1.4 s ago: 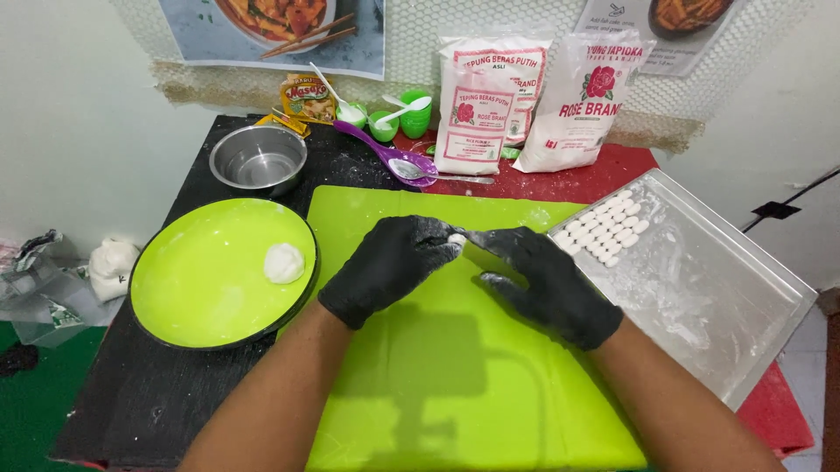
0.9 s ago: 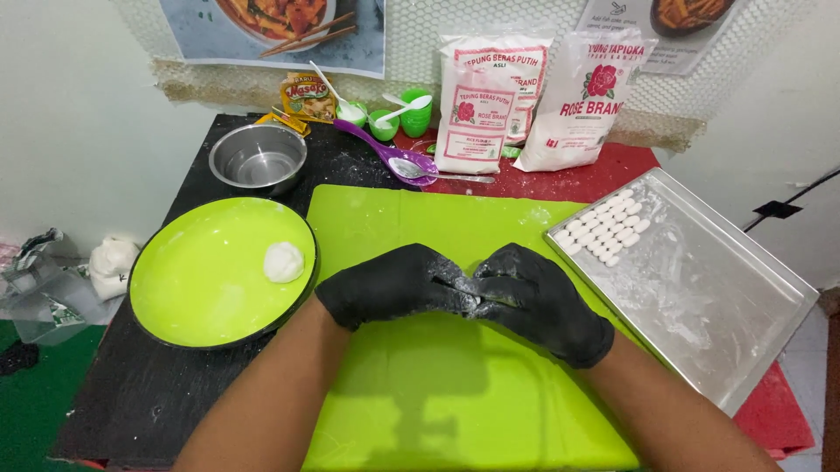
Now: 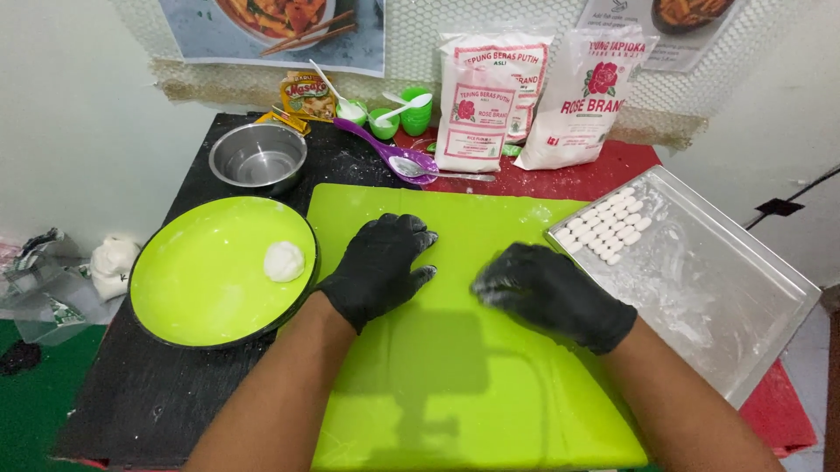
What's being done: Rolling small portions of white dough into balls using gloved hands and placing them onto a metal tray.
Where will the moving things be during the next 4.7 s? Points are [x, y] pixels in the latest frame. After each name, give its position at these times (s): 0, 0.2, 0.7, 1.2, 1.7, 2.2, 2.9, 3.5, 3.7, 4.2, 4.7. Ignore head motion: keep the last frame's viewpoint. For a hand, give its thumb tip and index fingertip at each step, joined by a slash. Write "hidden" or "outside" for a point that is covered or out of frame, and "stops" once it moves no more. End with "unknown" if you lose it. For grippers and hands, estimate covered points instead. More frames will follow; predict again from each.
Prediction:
small piece of white dough: hidden hidden hidden [478, 297] [465, 305] [457, 307] hidden hidden hidden [522, 360] hidden
right hand: [482, 298]/[478, 294] [492, 271]/[485, 269] [493, 286]/[489, 277] [483, 298]/[474, 297] [467, 312]/[463, 302] [461, 312]/[455, 302] [475, 306]/[460, 295] [469, 289]/[470, 283] [475, 312]/[472, 307] [520, 374]/[516, 356] [487, 394]/[485, 378]

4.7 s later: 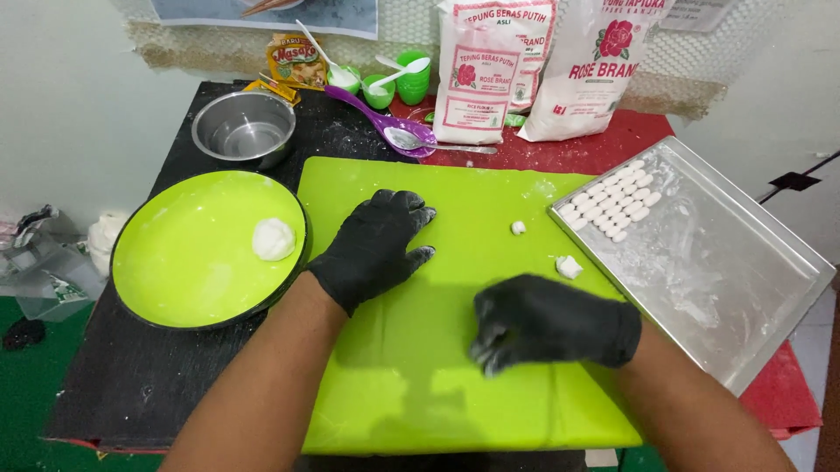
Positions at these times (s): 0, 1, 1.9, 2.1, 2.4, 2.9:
small piece of white dough: hidden hidden [504, 302] [487, 270] [498, 300] [489, 287]
right hand: [482, 375]/[480, 358] [475, 306]/[473, 295] [501, 317]/[497, 294] [490, 273]/[486, 266] [494, 307]/[489, 297] [488, 293]/[474, 283]

